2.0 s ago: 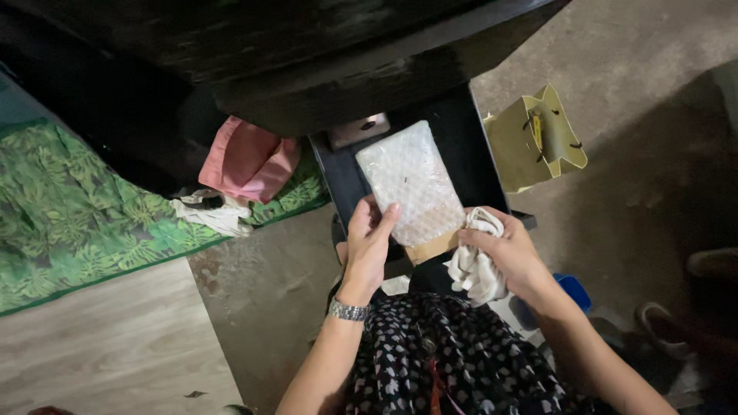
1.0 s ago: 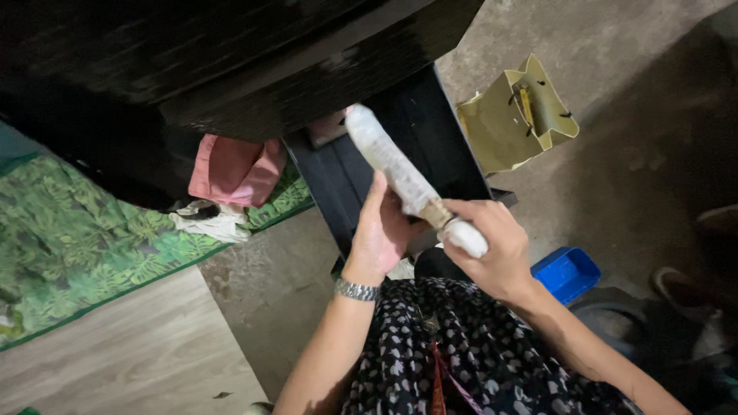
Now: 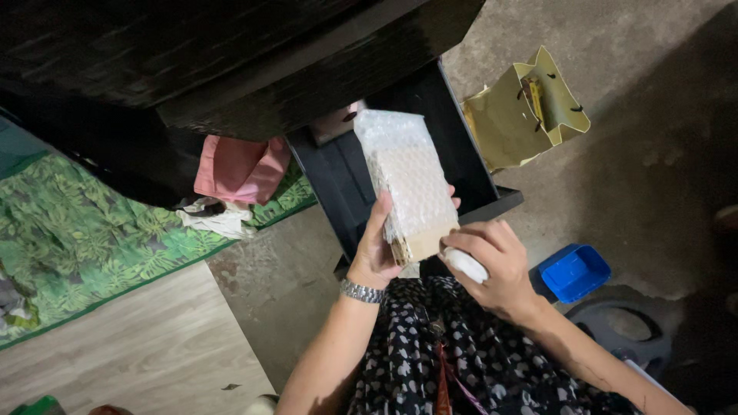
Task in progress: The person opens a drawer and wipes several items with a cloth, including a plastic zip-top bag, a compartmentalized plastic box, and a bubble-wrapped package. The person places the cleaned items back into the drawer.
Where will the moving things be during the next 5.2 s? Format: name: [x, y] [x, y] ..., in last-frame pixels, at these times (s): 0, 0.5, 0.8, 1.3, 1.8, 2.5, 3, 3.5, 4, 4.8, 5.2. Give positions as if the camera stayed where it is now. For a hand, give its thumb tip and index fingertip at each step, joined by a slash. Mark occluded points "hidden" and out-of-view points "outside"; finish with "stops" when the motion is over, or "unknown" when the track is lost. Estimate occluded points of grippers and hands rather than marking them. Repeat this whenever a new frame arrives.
bubble-wrapped package: [407, 184] [413, 181] [427, 170] [420, 186] [410, 198] [500, 151] [585, 115] [591, 119] [585, 95] [525, 120] [407, 177]
white cloth: [465, 264] [461, 253] [466, 258] [474, 276] [468, 283] [534, 256] [667, 83] [682, 87] [594, 136] [549, 221] [519, 185]
left hand: [379, 194]/[432, 176] [434, 208]/[405, 171] [425, 193]/[386, 171] [382, 175]/[378, 159] [368, 200]/[377, 188] [498, 184]/[487, 164] [557, 141]/[554, 117] [552, 149]/[561, 121] [589, 120]/[584, 112] [515, 127]/[517, 118] [400, 184]/[406, 177]
right hand: [444, 256]/[448, 237] [440, 264]/[453, 222] [461, 238]/[464, 215] [469, 235]/[461, 222] [456, 240]/[446, 228] [557, 211]/[546, 207] [677, 85]/[686, 45] [692, 67]/[696, 41] [594, 129]/[611, 92] [573, 180]/[547, 169] [531, 140]/[512, 147]

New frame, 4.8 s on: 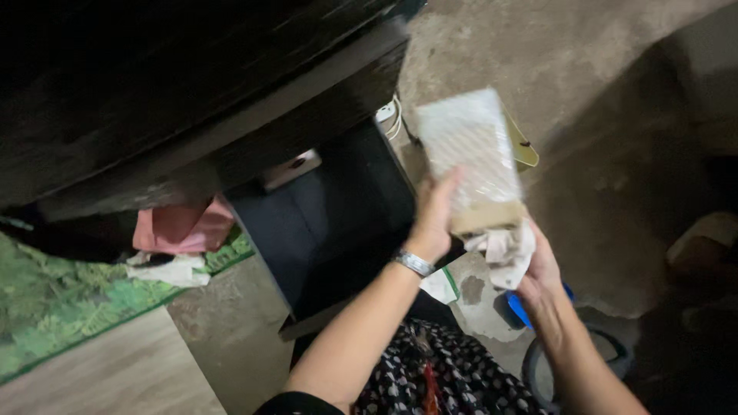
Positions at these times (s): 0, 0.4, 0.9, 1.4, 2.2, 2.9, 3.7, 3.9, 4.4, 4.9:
bubble-wrapped package: [470, 161] [370, 218] [293, 280] [264, 289] [248, 303] [346, 318] [366, 303] [372, 294] [398, 294] [410, 273]
white cloth: [505, 251] [472, 220] [349, 185] [347, 189] [397, 221] [415, 266] [399, 297] [402, 298] [429, 302] [453, 302]
pink translucent album case: [291, 168] [291, 168] [291, 168] [291, 168] [318, 202] [316, 235] [332, 231] [340, 223] [384, 214] [417, 198]
clear plastic strip with white tabs: hidden hidden hidden hidden [323, 189] [338, 202] [367, 181] [374, 173] [414, 165] [444, 147]
left hand: [461, 169]/[464, 159] [363, 226]/[370, 217] [272, 291]/[272, 272] [245, 307]/[247, 287] [211, 306]/[222, 280] [323, 277]/[321, 259] [351, 268]/[348, 241] [354, 258]/[353, 233] [389, 251]/[386, 222] [409, 227]/[409, 195]
right hand: [521, 212]/[498, 204] [477, 179]/[462, 185] [341, 159]/[343, 159] [335, 157]/[337, 157] [373, 203]/[375, 194] [393, 237]/[388, 232] [387, 251]/[384, 248] [389, 250]/[386, 246] [419, 250]/[414, 239] [462, 249]/[448, 244]

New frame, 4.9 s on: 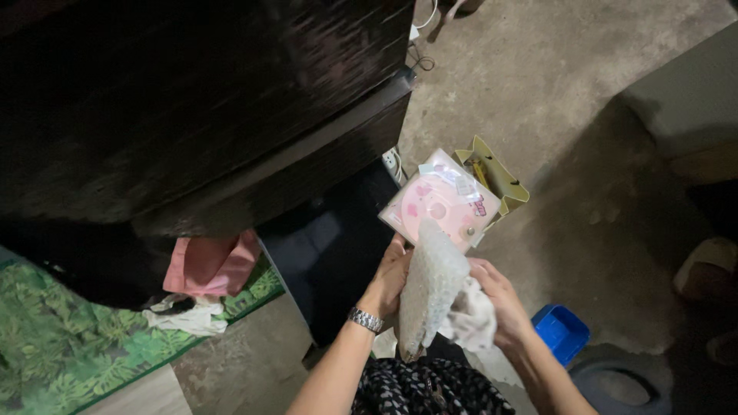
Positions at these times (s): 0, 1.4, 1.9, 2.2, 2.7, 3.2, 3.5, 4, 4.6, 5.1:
bubble-wrapped package: [429, 288] [443, 277] [439, 267] [443, 266] [468, 221] [475, 224] [472, 243] [468, 263] [471, 258] [469, 253]
white cloth: [470, 316] [545, 202] [576, 237] [566, 232] [493, 279] [471, 283] [495, 326] [467, 186] [504, 155] [504, 184]
pink translucent album case: [441, 205] [484, 196] [469, 188] [463, 186] [426, 168] [432, 172] [456, 169] [524, 194] [507, 194] [514, 159]
clear plastic strip with white tabs: [449, 179] [509, 176] [544, 173] [544, 185] hidden hidden hidden hidden hidden hidden
left hand: [426, 245]/[423, 219] [451, 235]/[453, 211] [442, 228]/[439, 204] [437, 226]/[433, 210] [429, 207]/[412, 189] [433, 205]/[422, 191] [440, 202]/[439, 190] [463, 220]/[472, 211] [464, 213]/[473, 205] [463, 210]/[469, 191]
right hand: [474, 266]/[461, 263] [528, 196]/[538, 184] [576, 190]/[569, 194] [566, 203]/[568, 200] [494, 252]/[507, 266] [463, 282]/[472, 283] [494, 303]/[487, 299] [476, 206]/[472, 186] [506, 150]/[506, 134] [486, 202]/[495, 179]

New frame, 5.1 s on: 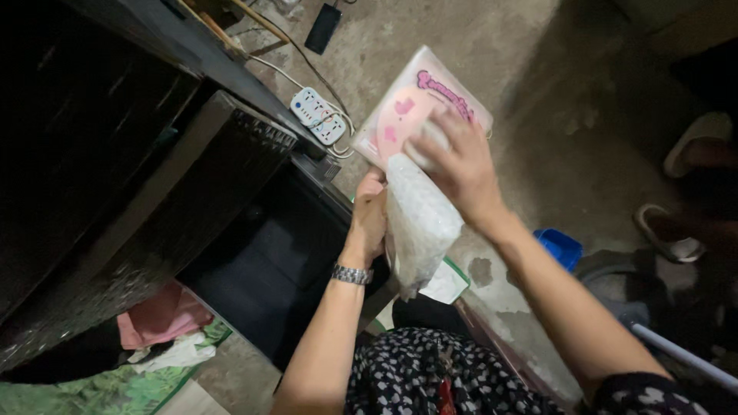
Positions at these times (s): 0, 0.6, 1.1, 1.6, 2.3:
bubble-wrapped package: [419, 225] [422, 239] [416, 245] [421, 256] [370, 264]
white cloth: [429, 144] [369, 146] [509, 107] [526, 150] [445, 231]
pink translucent album case: [422, 118] [447, 133] [425, 141] [441, 152] [432, 187]
left hand: [399, 182]/[402, 157] [400, 198]/[404, 171] [404, 203]/[402, 174] [404, 204]/[400, 175] [380, 208]/[398, 218]
right hand: [417, 168]/[417, 142] [366, 156]/[365, 132] [503, 75]/[492, 72] [495, 146]/[481, 118] [452, 251]/[430, 233]

